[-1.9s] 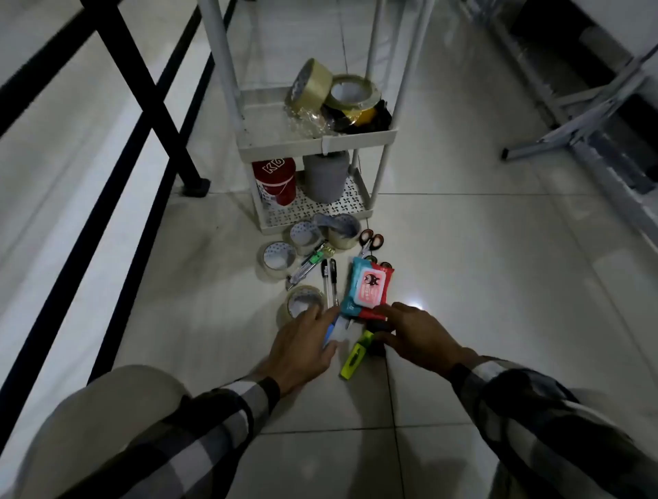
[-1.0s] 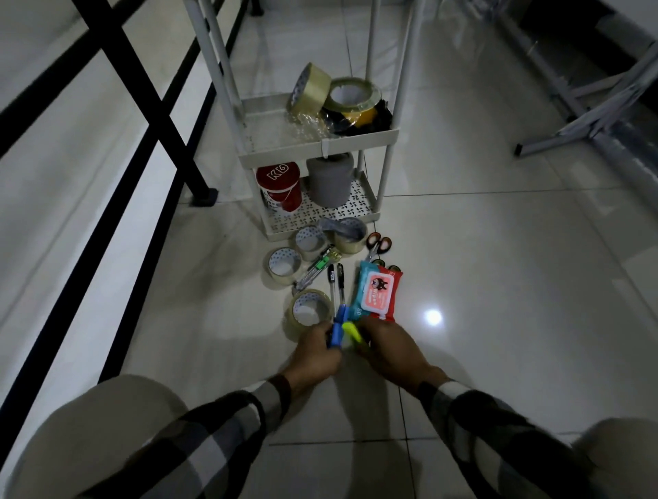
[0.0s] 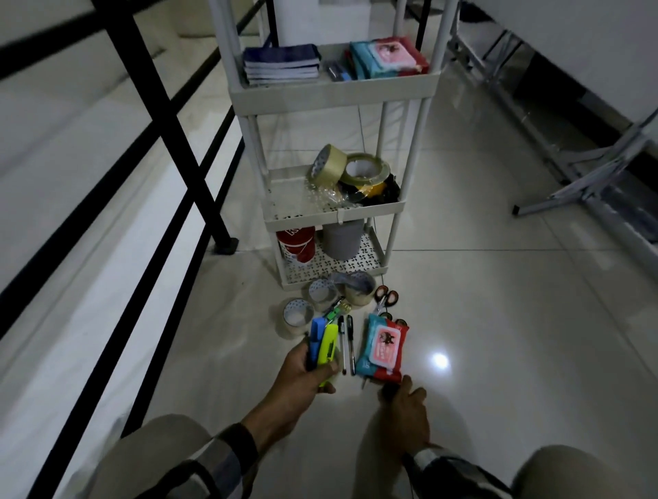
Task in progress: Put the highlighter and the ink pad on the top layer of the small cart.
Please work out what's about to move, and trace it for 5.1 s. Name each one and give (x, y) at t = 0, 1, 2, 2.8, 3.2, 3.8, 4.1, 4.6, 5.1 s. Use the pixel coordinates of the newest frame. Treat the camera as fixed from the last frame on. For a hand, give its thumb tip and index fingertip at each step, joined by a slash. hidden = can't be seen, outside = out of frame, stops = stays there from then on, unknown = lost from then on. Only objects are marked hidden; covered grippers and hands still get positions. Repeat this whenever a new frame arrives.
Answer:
blue highlighter: (316, 340) (268, 72) outside outside outside outside outside outside outside
yellow highlighter: (328, 351) (285, 78) outside outside outside outside outside outside outside
black ink pad: (390, 391) (351, 107) outside outside outside stops
left hand: (337, 363)/(336, 346) (307, 91)/(284, 106) outside outside outside outside outside outside outside
right hand: (384, 394)/(395, 386) (342, 111)/(354, 57) outside outside outside outside outside outside outside

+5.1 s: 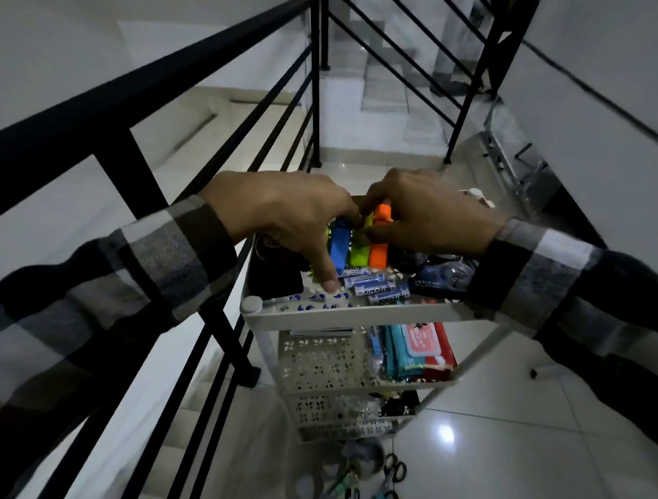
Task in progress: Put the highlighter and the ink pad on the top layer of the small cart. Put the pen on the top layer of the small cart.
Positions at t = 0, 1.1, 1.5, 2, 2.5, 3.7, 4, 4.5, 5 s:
bunch of black pens: hidden hidden hidden hidden hidden outside outside outside (359, 498)
left hand: (340, 293)/(358, 227) (355, 265)/(344, 223) (353, 266)/(352, 215) (369, 247)/(358, 204) (414, 306)/(412, 251) outside (332, 494)/(329, 496) outside outside
right hand: (364, 230)/(361, 211) (373, 252)/(368, 222) (374, 262)/(366, 219) (379, 238)/(371, 209) (410, 324)/(417, 273) outside outside outside (358, 495)/(357, 488)

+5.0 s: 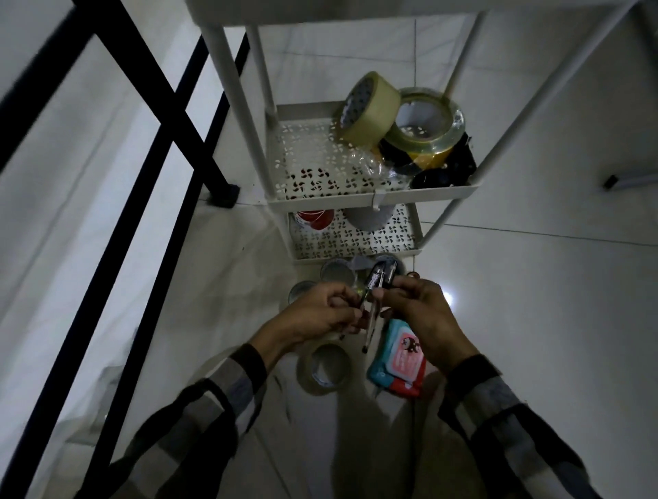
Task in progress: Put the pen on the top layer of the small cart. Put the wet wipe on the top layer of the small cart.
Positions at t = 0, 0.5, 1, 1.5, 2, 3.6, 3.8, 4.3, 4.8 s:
bunch of black pens: (375, 298) (396, 272) (554, 45) hidden hidden hidden hidden hidden hidden
left hand: (357, 317)/(356, 310) (385, 291)/(398, 279) (495, 135)/(553, 92) unknown
right hand: (375, 292)/(373, 286) (400, 258)/(404, 264) outside unknown

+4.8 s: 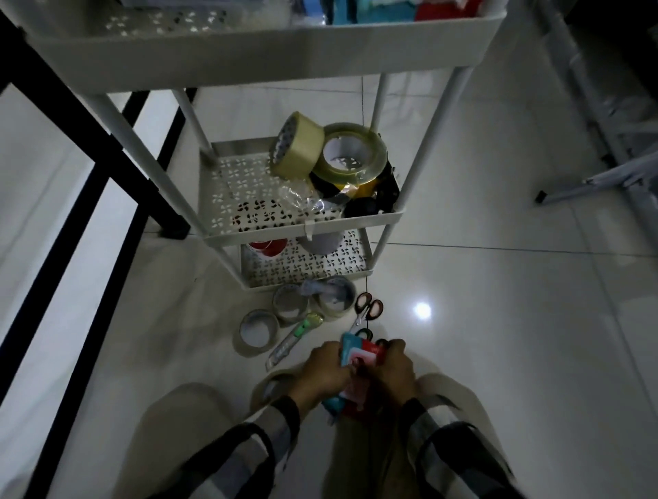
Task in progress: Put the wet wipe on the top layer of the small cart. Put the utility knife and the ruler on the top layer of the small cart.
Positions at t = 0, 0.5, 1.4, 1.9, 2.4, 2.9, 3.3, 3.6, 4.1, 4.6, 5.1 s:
teal and red wet wipe pack: (357, 377) (352, 319) outside outside outside stops
clear and green utility knife: (293, 341) (293, 341) (293, 341) (293, 341) (305, 340) (315, 340) (335, 320) (334, 293) (410, 289) (389, 285) (351, 206)
small clear plastic ruler: (320, 288) (320, 288) (320, 288) (320, 288) (320, 288) (320, 288) (320, 288) (321, 289) (323, 292) (310, 288) (233, 273)
left hand: (355, 365)/(353, 359) (337, 330)/(334, 314) (312, 171)/(336, 180) (289, 299)/(280, 313) (290, 331)/(283, 328) (294, 343)/(297, 347) (323, 329)/(326, 323) (296, 269)/(309, 276) (317, 289)/(313, 290) (302, 335)/(307, 324) (190, 352)/(198, 309)
right hand: (355, 361)/(382, 350) (361, 293)/(379, 272) outside outside (390, 271)/(399, 238) (375, 325)/(370, 319) (352, 323)/(354, 292) (373, 294)/(372, 289) (457, 301)/(450, 291) (422, 332)/(428, 315) (341, 252)/(324, 314)

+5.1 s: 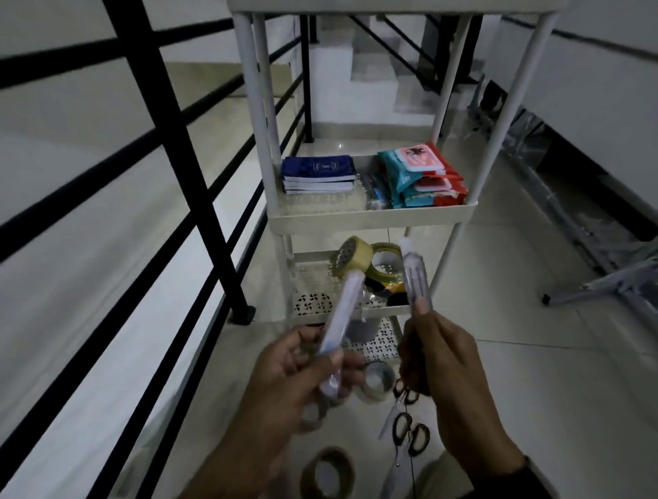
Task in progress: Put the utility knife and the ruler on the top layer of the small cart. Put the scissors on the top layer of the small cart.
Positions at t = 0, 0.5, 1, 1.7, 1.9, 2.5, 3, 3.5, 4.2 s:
clear and green utility knife: (416, 286) (381, 166) (370, 176) (365, 184) (364, 187) (360, 193) stops
small clear plastic ruler: (340, 327) (338, 197) (323, 196) (342, 170) (362, 161) (371, 176) (374, 186) stops
left hand: (340, 355)/(335, 339) (342, 215)/(334, 204) (328, 216)/(320, 210) (353, 188)/(350, 191) (367, 184)/(369, 185) (360, 244)/(341, 193) (361, 276)/(348, 228) (381, 399)/(380, 381) (384, 419)/(385, 419)
right hand: (415, 305)/(401, 344) (399, 169)/(390, 163) (398, 145)/(407, 135) (356, 206)/(352, 175) (365, 198)/(369, 171) (381, 178)/(392, 168) (404, 264)/(405, 245) (419, 393)/(416, 383) (411, 442)/(405, 426)

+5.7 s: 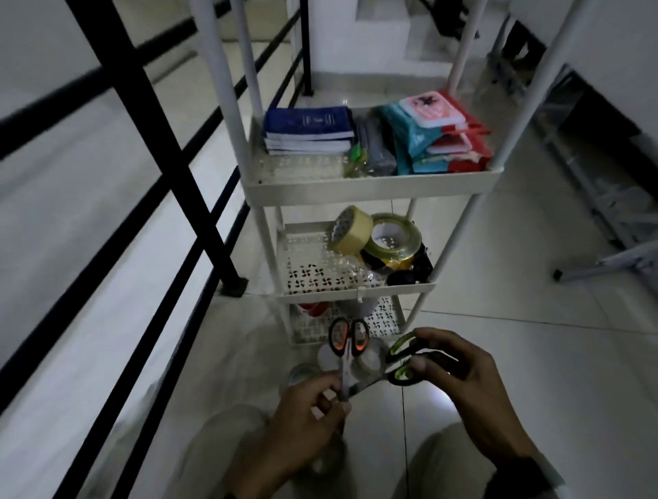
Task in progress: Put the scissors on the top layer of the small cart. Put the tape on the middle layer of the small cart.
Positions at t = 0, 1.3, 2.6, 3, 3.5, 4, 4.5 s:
black and green scissors: (396, 368) (308, 121) (283, 172) (283, 172) (283, 172) (283, 172) hidden
black and orange scissors: (347, 355) (273, 271) (315, 152) (297, 163) stops
left hand: (348, 402)/(351, 403) (315, 313)/(322, 319) (366, 207)/(373, 208) (338, 254)/(341, 255) (321, 289)/(320, 291) (309, 382)/(309, 372) (314, 387)/(319, 381)
right hand: (416, 362)/(415, 339) (345, 137)/(326, 134) (343, 174)/(335, 153) (323, 150)/(309, 155) (353, 200)/(342, 183) (349, 374)/(346, 352) (348, 375)/(347, 355)

